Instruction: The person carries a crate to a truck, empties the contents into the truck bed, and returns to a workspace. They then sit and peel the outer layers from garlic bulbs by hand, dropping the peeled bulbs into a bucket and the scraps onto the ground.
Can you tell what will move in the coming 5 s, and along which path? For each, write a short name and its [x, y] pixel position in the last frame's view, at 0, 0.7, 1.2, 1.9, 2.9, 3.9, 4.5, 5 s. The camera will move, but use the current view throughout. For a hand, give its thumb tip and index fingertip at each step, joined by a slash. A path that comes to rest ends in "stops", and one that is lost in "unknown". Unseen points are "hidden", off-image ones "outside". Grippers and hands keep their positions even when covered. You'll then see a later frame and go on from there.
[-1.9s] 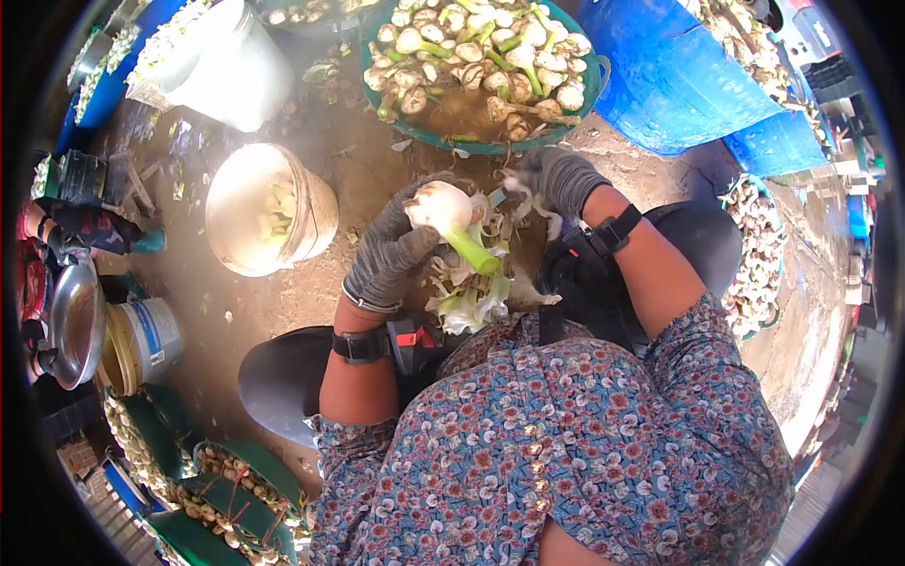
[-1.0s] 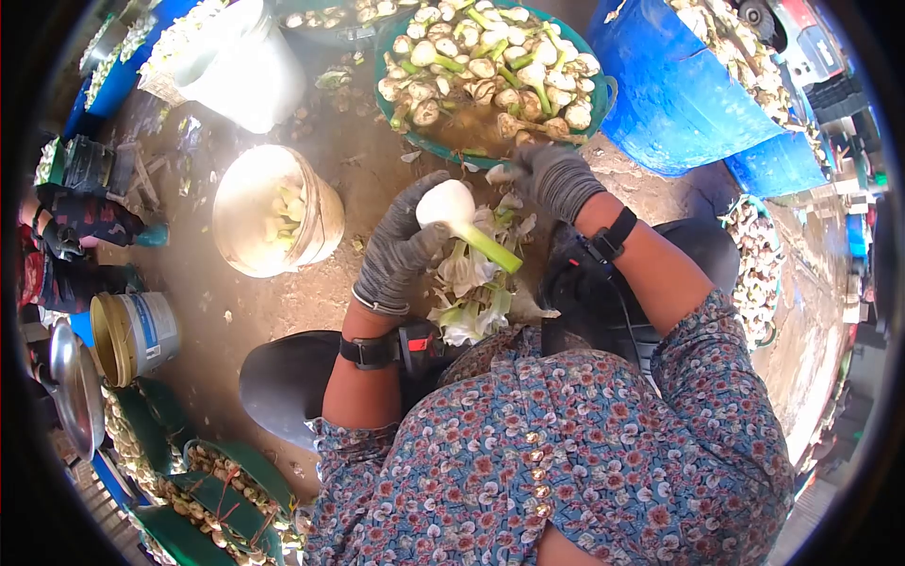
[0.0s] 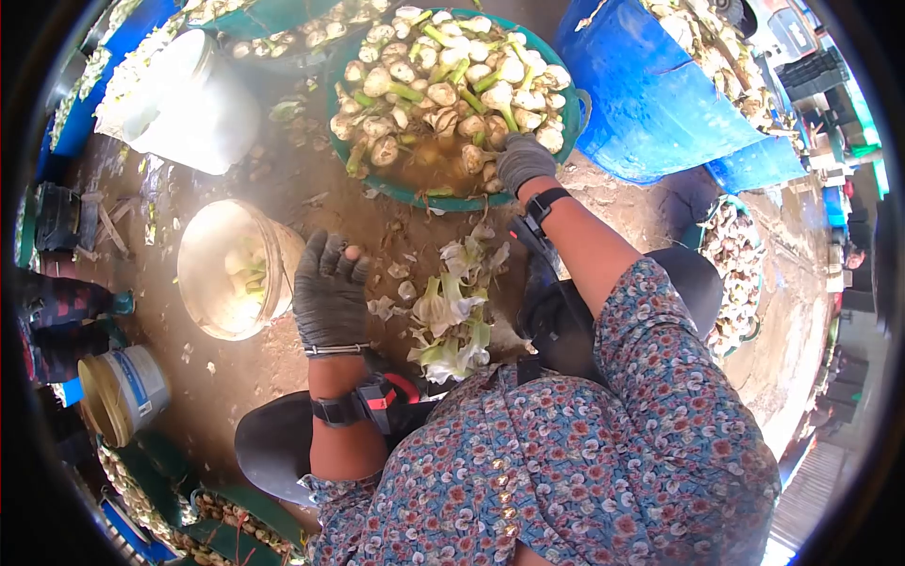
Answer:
garlic bulb with green stem: hidden [452, 174] [385, 269] [415, 297] [423, 304] [239, 274] hidden hidden
garlic bulb with green stem: hidden hidden [538, 154] [538, 154] [538, 154] [538, 154] [493, 167] [432, 188]
left hand: [306, 257]/[321, 232] [367, 244]/[401, 239] [388, 278]/[373, 252] [406, 314]/[403, 263] [441, 323]/[409, 262] [243, 284]/[276, 244] [337, 251]/[351, 235] [393, 244]/[387, 222]
right hand: [504, 157]/[514, 143] [474, 193]/[473, 161] [425, 266]/[417, 249] [496, 185]/[503, 177] [443, 304]/[436, 285] [465, 215]/[477, 188] [511, 136]/[521, 131] [435, 202]/[440, 167]

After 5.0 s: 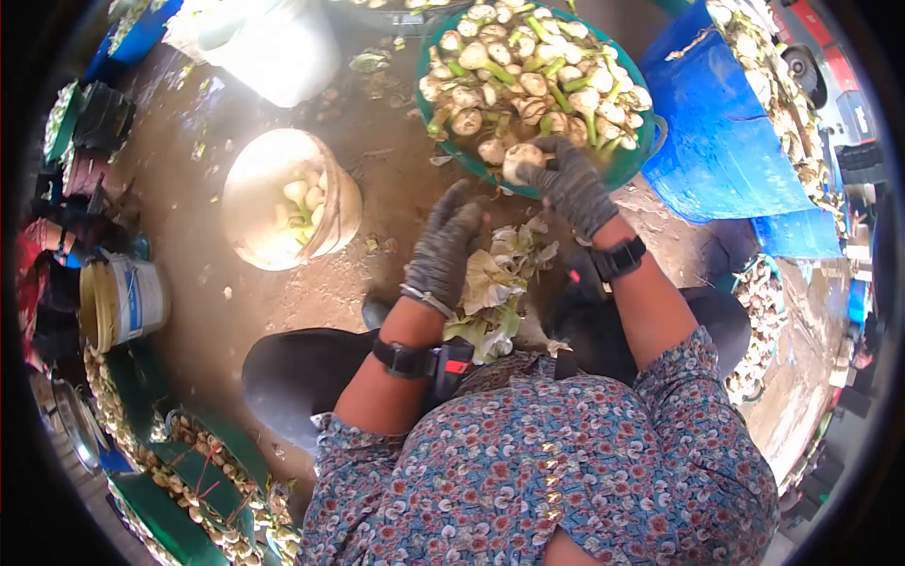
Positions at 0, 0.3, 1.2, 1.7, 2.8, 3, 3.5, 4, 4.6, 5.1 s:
garlic bulb with green stem: [523, 163] [464, 204] [458, 258] [448, 258] [461, 252] [465, 258] [461, 268] [473, 289] [492, 298] [492, 273]
left hand: [473, 206]/[468, 185] [468, 217]/[455, 184] [440, 260]/[453, 206] [483, 274]/[464, 211] [473, 267]/[458, 222] [476, 273]/[463, 223] [461, 288]/[469, 223] [494, 318]/[488, 240] [504, 318]/[496, 229] [504, 293]/[493, 236]
right hand: [521, 177]/[530, 147] [479, 210]/[482, 181] [580, 169]/[582, 160] [490, 259]/[486, 248] [502, 250]/[499, 237] [502, 240]/[506, 227] [521, 244]/[513, 217] [496, 266]/[496, 254] [506, 264]/[501, 250] [511, 256]/[515, 244]

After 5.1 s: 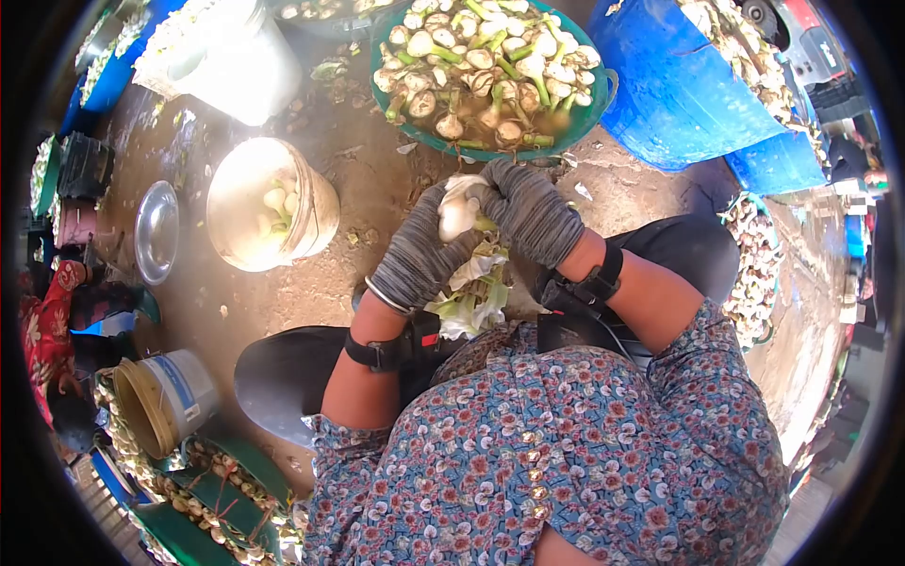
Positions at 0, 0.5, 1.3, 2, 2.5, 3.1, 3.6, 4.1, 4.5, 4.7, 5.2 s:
garlic bulb with green stem: [460, 211] [322, 189] hidden hidden hidden hidden hidden hidden hidden hidden hidden
garlic bulb with green stem: hidden hidden [427, 181] [383, 199] [375, 215] [394, 221] [393, 247] [400, 226] [421, 237] [285, 202] hidden
garlic bulb with green stem: hidden hidden hidden hidden hidden hidden hidden [520, 137] [520, 137] [520, 137] [490, 154]
left hand: [477, 232]/[458, 182] [308, 197]/[343, 172] [394, 172]/[434, 172] [393, 207]/[370, 184] [383, 224]/[378, 192] [408, 241]/[401, 193] [414, 257]/[403, 228] [427, 253]/[406, 204] [409, 241]/[424, 203] [327, 208]/[326, 178] [387, 184]/[396, 172]
right hand: [478, 196]/[481, 187] [469, 258]/[477, 246] [475, 183]/[456, 165] [416, 184]/[417, 171] [459, 151]/[465, 116] [417, 205]/[407, 197] [409, 245]/[410, 233] [442, 246]/[431, 225] [495, 187]/[495, 172] [493, 221]/[500, 201] [523, 151]/[529, 130]

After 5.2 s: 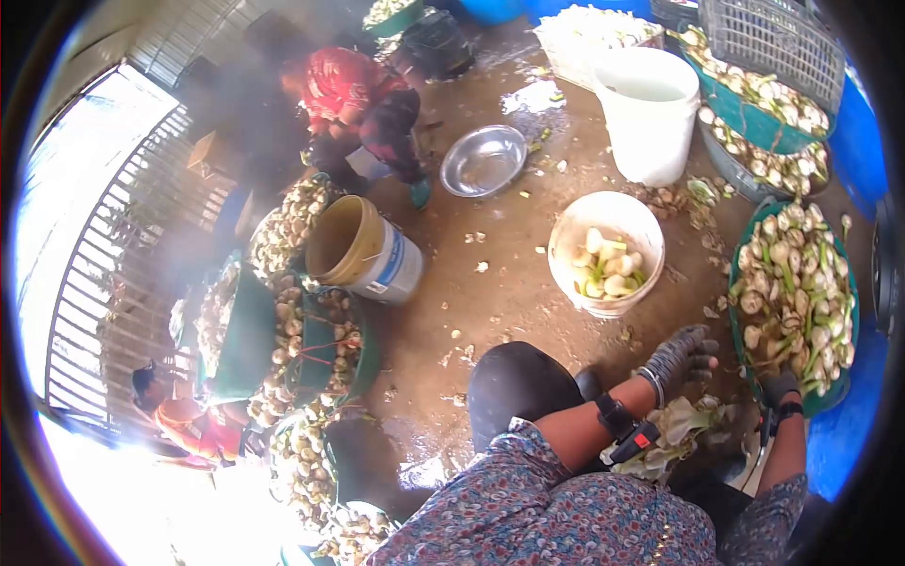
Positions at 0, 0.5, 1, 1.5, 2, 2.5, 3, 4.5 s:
garlic bulb with green stem: [762, 375] [741, 375] [721, 386] [706, 377] [713, 385] [713, 393] [700, 395] [719, 413]
left hand: [708, 338]/[713, 332] [715, 389]/[725, 366] [712, 388]/[717, 362] [696, 397]/[709, 365] [702, 391]/[706, 359] [697, 395]/[713, 365] [700, 390]/[712, 367] [715, 438]/[729, 386]
right hand: [765, 380]/[778, 367] [735, 389]/[753, 366] [733, 401]/[742, 387] [779, 381]/[780, 380] [724, 397]/[732, 391] [778, 385]/[784, 378] [719, 406]/[723, 396] [724, 423]/[728, 410]

